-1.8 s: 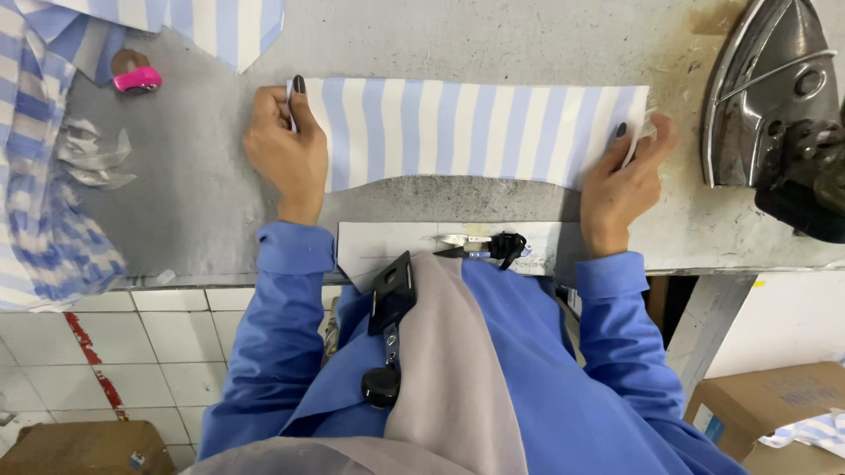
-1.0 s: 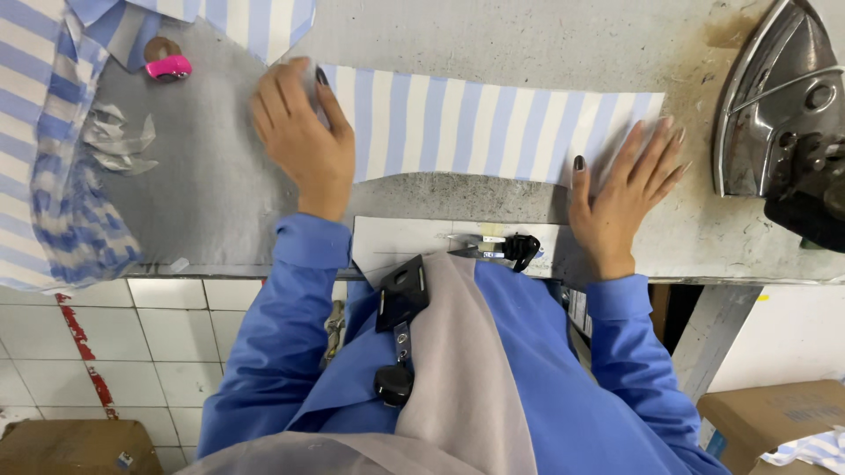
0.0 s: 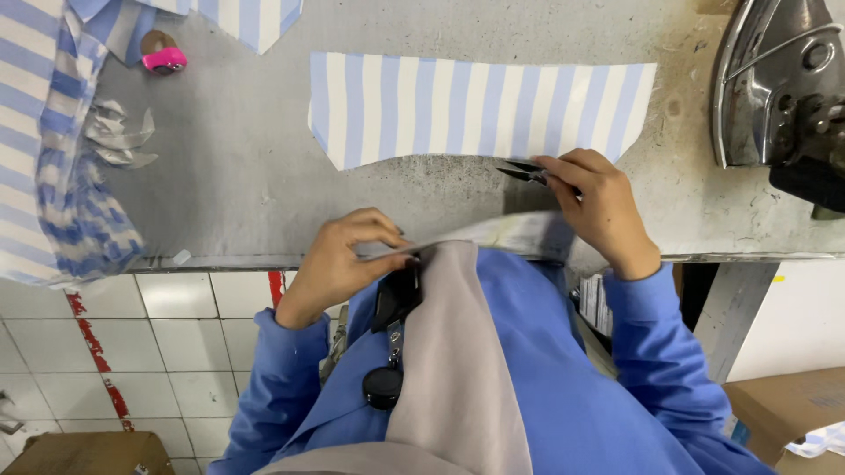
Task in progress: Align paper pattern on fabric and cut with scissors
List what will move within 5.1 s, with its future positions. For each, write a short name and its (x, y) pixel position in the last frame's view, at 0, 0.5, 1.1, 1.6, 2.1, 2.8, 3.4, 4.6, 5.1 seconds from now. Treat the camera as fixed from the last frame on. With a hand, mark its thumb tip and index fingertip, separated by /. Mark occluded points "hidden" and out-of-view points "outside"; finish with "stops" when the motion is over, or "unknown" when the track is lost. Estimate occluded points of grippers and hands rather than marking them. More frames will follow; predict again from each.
white paper collar pattern with yellow tape: (496, 235) (480, 259) (478, 108) (477, 112) (479, 111) (475, 112) (478, 114) (499, 117) (491, 123)
black thread snips with lanyard: (539, 173) (514, 225) (524, 223) stops
left hand: (412, 261)/(409, 251) (367, 259)/(384, 252) (329, 98)/(320, 131) (340, 95)/(328, 126) (344, 90)/(328, 124) stops
right hand: (548, 177)/(538, 164) (534, 225)/(527, 217) (632, 127)/(630, 138) (623, 136)/(627, 131) (625, 136)/(630, 145) (627, 128)/(627, 133) (621, 125)/(636, 118) (634, 127)/(659, 101) (631, 141)/(653, 119)

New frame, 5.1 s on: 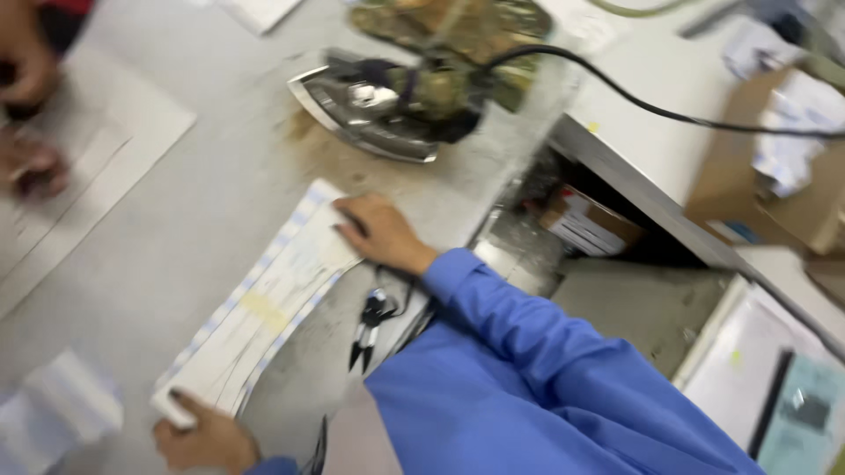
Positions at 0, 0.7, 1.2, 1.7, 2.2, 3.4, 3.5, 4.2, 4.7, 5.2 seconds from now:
white paper collar pattern with yellow tape: (264, 311) (250, 319) (247, 316) (242, 316) (250, 308) stops
left hand: (179, 377)/(194, 406) (179, 407)/(191, 416) (180, 407)/(181, 427) (172, 418)/(176, 437) (183, 406)/(181, 427) (176, 414)/(178, 433) (180, 412)/(180, 432) (183, 409)/(184, 429) (184, 411)/(182, 430) (176, 413)/(179, 434)
right hand: (337, 227)/(334, 204) (330, 222)/(322, 204) (330, 218)/(314, 206) (322, 221)/(316, 206) (329, 215)/(324, 201) (316, 226)/(312, 216) (317, 225)/(313, 215) (312, 223)/(309, 209) (330, 207)/(324, 202) (321, 218)/(327, 209)

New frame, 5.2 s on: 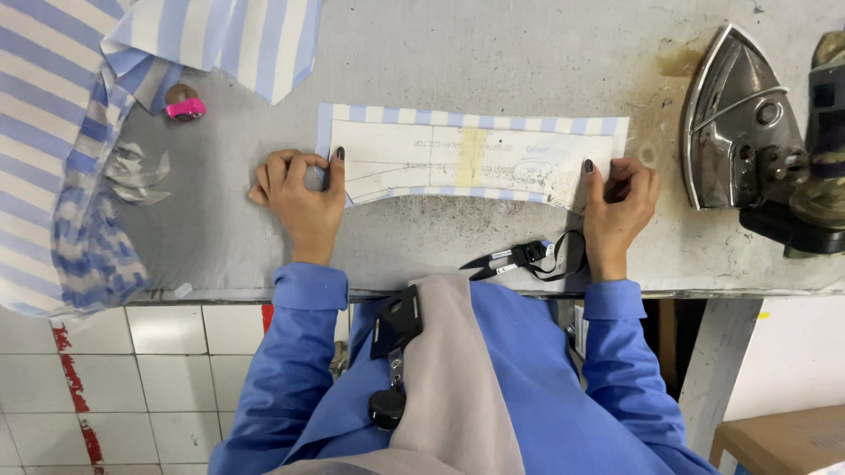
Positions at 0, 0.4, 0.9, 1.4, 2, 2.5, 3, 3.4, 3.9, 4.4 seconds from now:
right hand: (595, 163)/(612, 166) (591, 163)/(612, 167) (591, 164)/(615, 166) (596, 162)/(617, 160) (599, 164)/(619, 156) (593, 164)/(609, 159) (601, 165)/(622, 171) (604, 165)/(619, 166) (598, 162)/(618, 175) (597, 178)/(611, 189)

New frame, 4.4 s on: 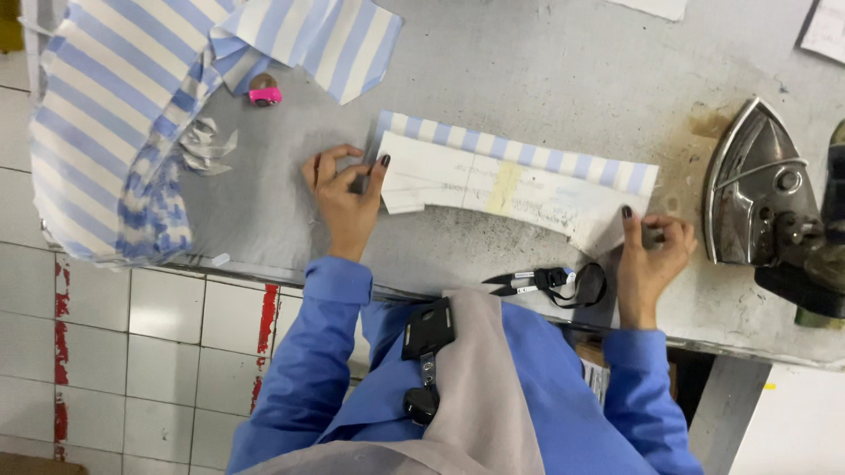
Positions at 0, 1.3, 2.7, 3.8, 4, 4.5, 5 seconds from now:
white paper collar pattern with yellow tape: (503, 189) (479, 267) (498, 281) stops
left hand: (381, 164)/(373, 178) (390, 149)/(378, 150) (370, 116)/(368, 139) (367, 132)/(367, 133) (362, 129)/(358, 129) (357, 153)/(366, 117) (397, 165)/(393, 130)
right hand: (627, 216)/(639, 227) (498, 265)/(487, 245) (629, 216)/(619, 247) (583, 206)/(616, 175) (592, 203)/(638, 176) (600, 204)/(641, 177) (557, 214)/(584, 178)

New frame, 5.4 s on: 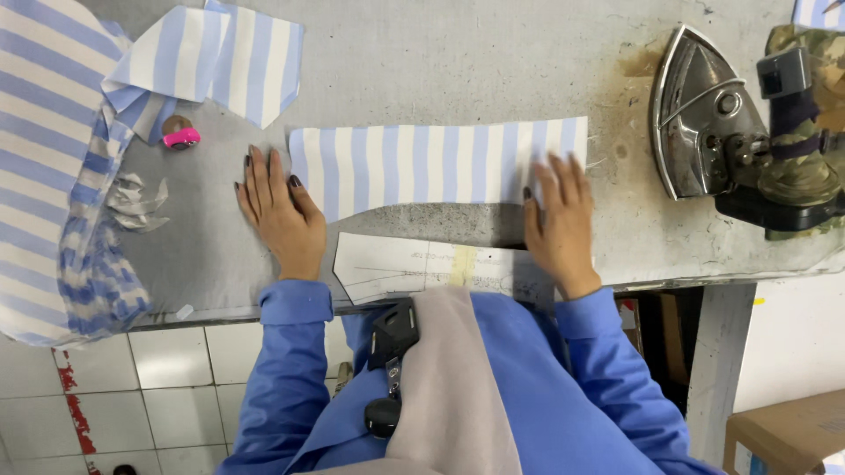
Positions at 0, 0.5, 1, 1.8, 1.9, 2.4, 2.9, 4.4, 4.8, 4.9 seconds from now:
white paper collar pattern with yellow tape: (462, 268) (462, 268) (462, 268) (462, 268) (462, 268) (462, 268) (462, 268) (469, 261) (442, 254) (443, 276)
left hand: (298, 182)/(278, 153) (297, 181)/(283, 158) (302, 174)/(278, 162) (287, 146)/(284, 149) (287, 145)/(283, 146) (446, 195)/(454, 177) (319, 170)/(309, 142) (353, 273)/(338, 275) (309, 268)/(321, 262) (305, 287)/(323, 282)
right hand: (535, 198)/(542, 167) (554, 218)/(533, 209) (559, 227)/(539, 206) (499, 187)/(525, 146) (527, 187)/(565, 151) (491, 198)/(471, 168) (538, 190)/(535, 152) (580, 280)/(585, 278) (581, 258)/(553, 240) (576, 275)/(547, 260)

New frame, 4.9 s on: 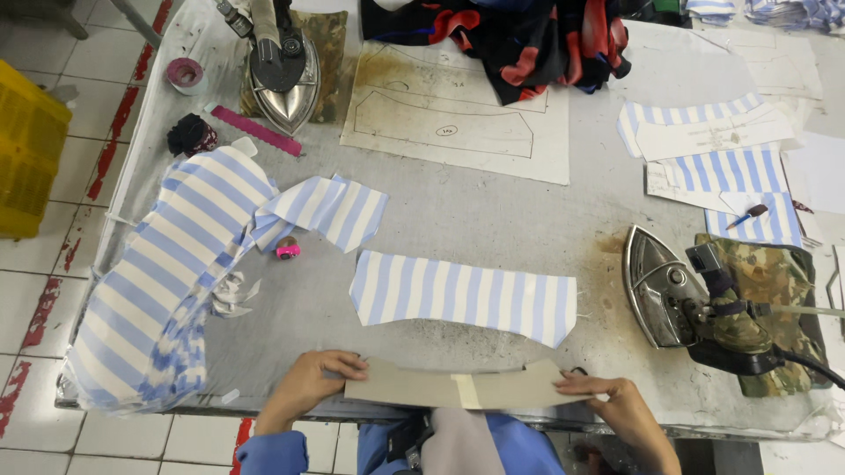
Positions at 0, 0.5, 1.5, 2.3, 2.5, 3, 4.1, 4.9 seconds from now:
white paper collar pattern with yellow tape: (466, 391) (475, 348) (471, 300) stops
left hand: (347, 382)/(364, 378) (357, 357)/(374, 348) (381, 283)/(371, 296) (383, 281)/(374, 295) (389, 277)/(379, 293) (390, 278)/(380, 294) (388, 280)/(374, 291) (345, 282)/(351, 275)
right hand: (584, 405)/(557, 387) (584, 382)/(565, 364) (567, 303)/(572, 303) (570, 304)/(581, 294) (575, 306)/(579, 305) (579, 307)/(577, 305) (566, 316)/(570, 300) (553, 309)/(562, 290)

